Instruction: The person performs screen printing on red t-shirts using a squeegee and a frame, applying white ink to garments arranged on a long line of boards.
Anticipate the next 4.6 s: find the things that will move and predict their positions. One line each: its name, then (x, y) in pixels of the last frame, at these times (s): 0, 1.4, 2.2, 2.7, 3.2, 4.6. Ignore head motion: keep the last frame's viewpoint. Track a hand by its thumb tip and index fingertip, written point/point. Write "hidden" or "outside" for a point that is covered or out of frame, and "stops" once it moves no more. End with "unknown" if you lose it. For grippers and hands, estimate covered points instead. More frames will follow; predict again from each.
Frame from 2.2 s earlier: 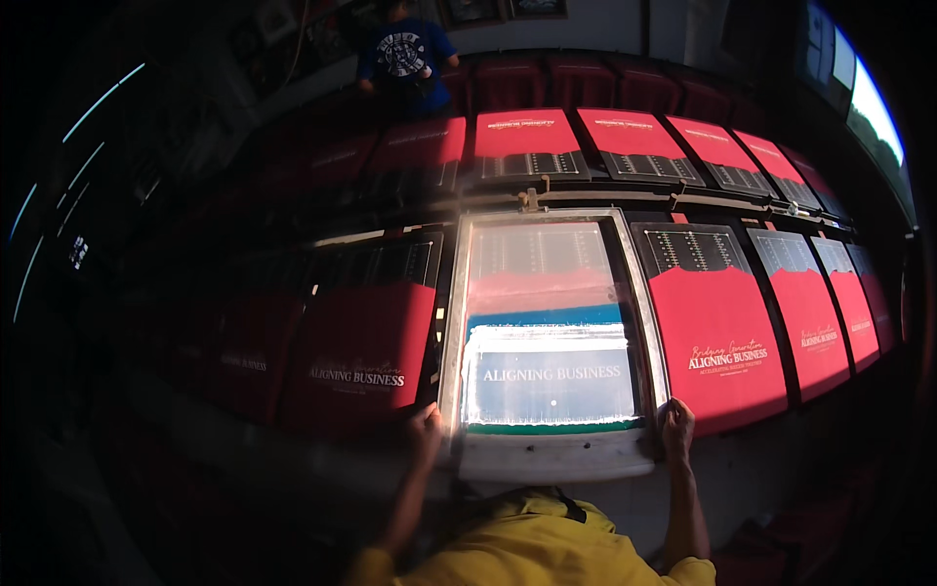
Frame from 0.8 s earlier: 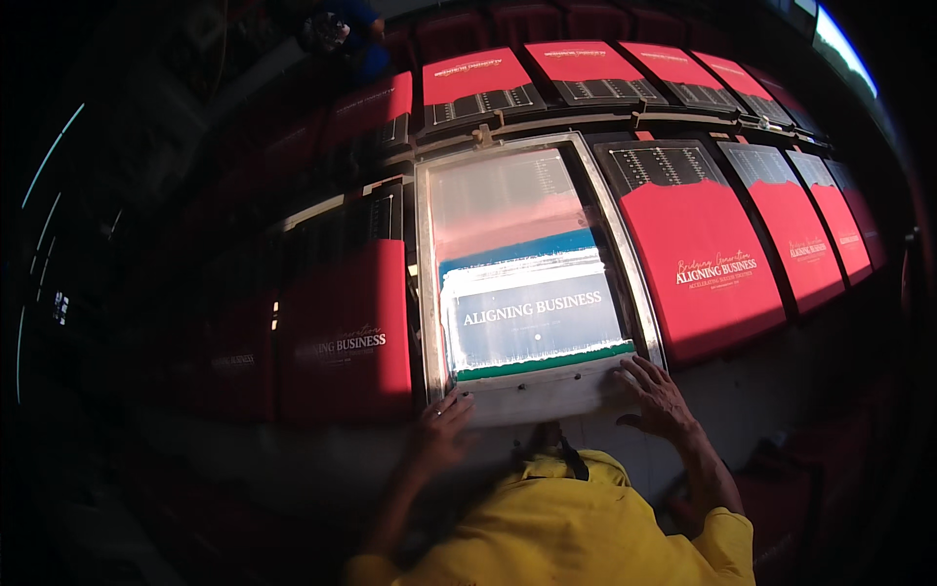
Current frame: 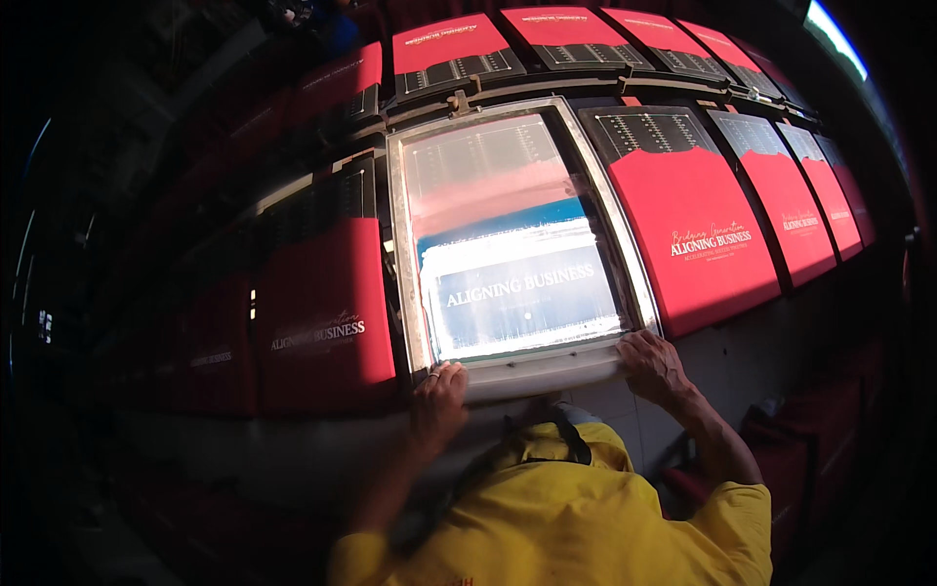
metal squeegee with green blade: (539, 372) (527, 305) (537, 367) (541, 373) (773, 314) (773, 314)
left hand: (455, 389)/(461, 373) (443, 315)/(448, 304) (455, 396)/(462, 374) (456, 393)/(435, 363) (415, 366)/(411, 366) (385, 356)/(391, 372)
right hand: (630, 358)/(624, 350) (613, 297)/(608, 285) (617, 363)/(615, 340) (631, 353)/(635, 322) (650, 305)/(647, 297) (651, 296)/(645, 309)

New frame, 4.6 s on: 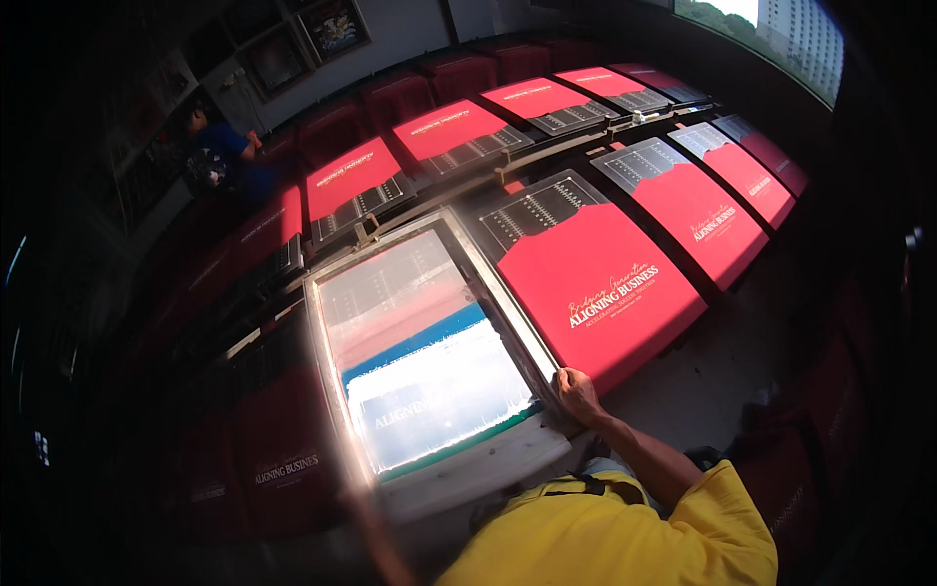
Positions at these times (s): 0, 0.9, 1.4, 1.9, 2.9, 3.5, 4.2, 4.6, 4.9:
metal screen printing frame: (422, 352) (596, 268) (600, 265) (578, 270) stops
metal squeegee with green blade: (471, 467) (471, 467) (471, 467) (471, 467) (635, 371) (642, 353) (590, 305) (592, 299) (639, 359)
left hand: (344, 476)/(354, 488) (545, 406)/(551, 424) (555, 390)/(566, 405) (542, 406)/(546, 418) (623, 397)/(619, 401) (687, 375)/(689, 371) (668, 377)/(679, 391) stops
right hand: (565, 369)/(565, 382) (707, 285)/(704, 295) (698, 277)/(695, 285) (693, 277)/(691, 287) (700, 333)/(689, 311) (689, 337)/(679, 326) (637, 283)/(625, 275) (642, 269)/(626, 265) (683, 326)/(670, 316)

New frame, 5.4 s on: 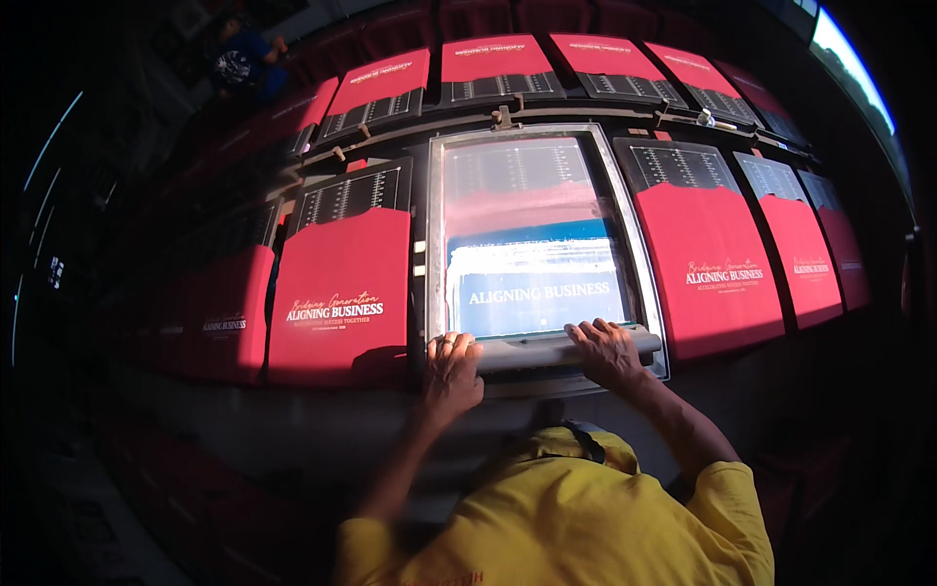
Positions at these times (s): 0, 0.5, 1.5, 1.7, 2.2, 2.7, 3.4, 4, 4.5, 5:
metal screen printing frame: (533, 245) (533, 245) (533, 245) (533, 245) (533, 245) (533, 245) (533, 245) (528, 249) (534, 246) (593, 236)
metal squeegee with green blade: (542, 350) (540, 327) (535, 282) (538, 342) (536, 320) (536, 320) (537, 392) (526, 393) stops
left hand: (475, 371)/(480, 351) (458, 336)/(467, 330) (454, 283)/(465, 272) (461, 338)/(467, 327) (454, 314)/(466, 300) (453, 323)/(466, 306) (480, 406)/(475, 372) (410, 355)/(412, 361) (412, 345)/(413, 363) (460, 347)/(466, 367)
right hand: (584, 351)/(575, 333) (628, 323)/(626, 318) (618, 275)/(615, 268) (623, 332)/(620, 318) (614, 308)/(612, 294) (628, 318)/(623, 303) (613, 392)/(620, 360) (657, 328)/(654, 321) (651, 323)/(644, 327) (700, 316)/(692, 324)

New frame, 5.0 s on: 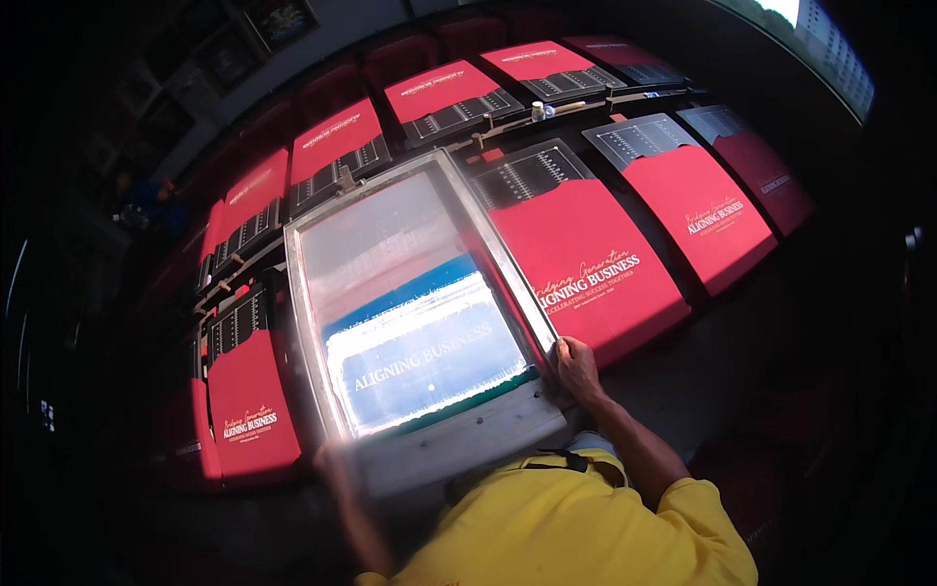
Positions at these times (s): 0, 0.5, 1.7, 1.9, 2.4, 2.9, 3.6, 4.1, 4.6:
metal screen printing frame: (410, 308) (556, 260) (553, 248) stops
metal squeegee with green blade: (458, 438) (458, 438) (458, 438) (458, 438) (587, 368) (583, 332) (568, 334) (578, 351) (568, 334)
left hand: (329, 439)/(341, 453) (475, 395)/(484, 412) (482, 380)/(485, 396) (479, 380)/(482, 397) (561, 407)/(548, 380) (538, 371)/(542, 359) (521, 334)/(523, 320) (531, 355)/(536, 341) (514, 343)/(520, 322)
right hand: (561, 339)/(559, 347) (687, 292)/(682, 302) (677, 275)/(673, 278) (677, 273)/(672, 276) (682, 337)/(673, 309) (670, 299)/(667, 295) (652, 280)/(643, 269) (665, 294)/(657, 284) (650, 283)/(642, 272)

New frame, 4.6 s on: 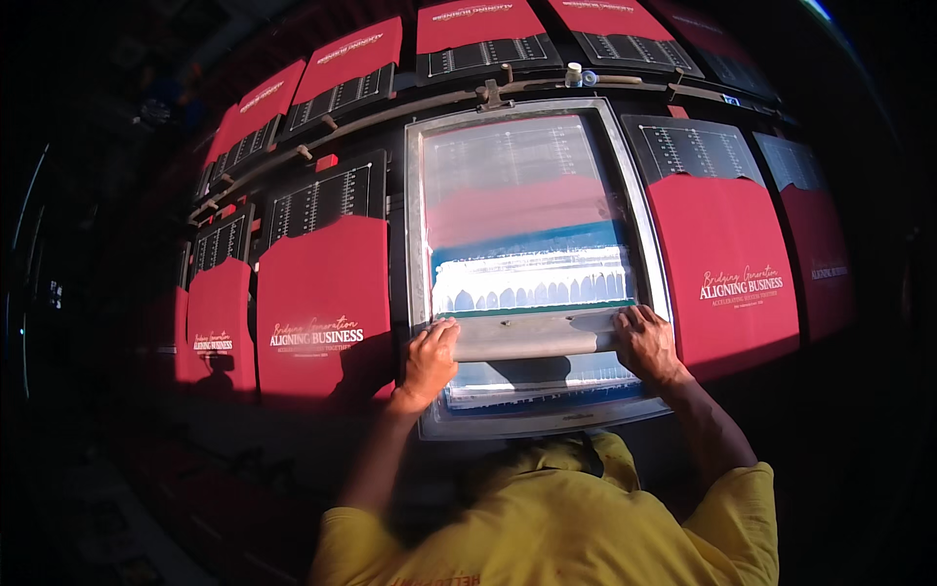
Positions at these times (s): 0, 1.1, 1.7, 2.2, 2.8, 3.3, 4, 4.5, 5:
metal screen printing frame: (527, 252) (527, 252) (530, 250) (525, 249) (572, 248) (711, 245) (718, 232) stops
metal squeegee with green blade: (536, 333) (540, 392) stops
left hand: (443, 347)/(456, 327) (467, 435)/(467, 401) (400, 365)/(401, 366) (399, 363)/(399, 365) (420, 373)/(433, 385) (606, 361)/(604, 368) (634, 332)/(627, 346) (630, 335)/(624, 340) (629, 333)/(619, 335)
right hand: (625, 337)/(621, 321) (612, 422)/(619, 389) (669, 349)/(669, 335) (668, 341)/(666, 331) (697, 339)/(696, 324) (790, 329)/(788, 318) (790, 308)/(787, 300) stops

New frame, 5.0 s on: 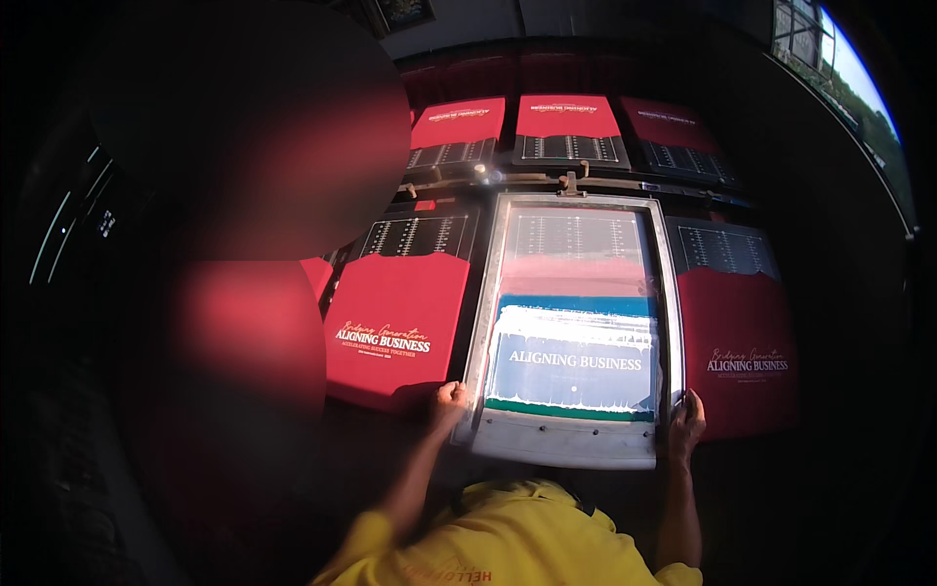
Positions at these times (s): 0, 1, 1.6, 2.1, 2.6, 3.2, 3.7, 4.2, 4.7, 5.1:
metal squeegee with green blade: (565, 438) (575, 426) (580, 347) (578, 350) (578, 418) (578, 402) (567, 439) (577, 338) (567, 426) (573, 350)
left hand: (458, 386)/(457, 388) (562, 462)/(570, 466) (555, 456)/(559, 472) (553, 456)/(556, 472) (539, 460)/(540, 453) (501, 397)/(511, 388) (490, 423)/(503, 409) (499, 334)/(513, 323) (494, 409)/(503, 398) (497, 340)/(510, 329)
right hand: (680, 403)/(684, 390) (595, 440)/(594, 425) (607, 359)/(599, 344) (609, 360)/(608, 349) (603, 424)/(603, 412) (653, 409)/(652, 402) (645, 436)/(642, 424) (648, 348)/(647, 337) (644, 429)/(643, 412) (646, 351)/(646, 343)

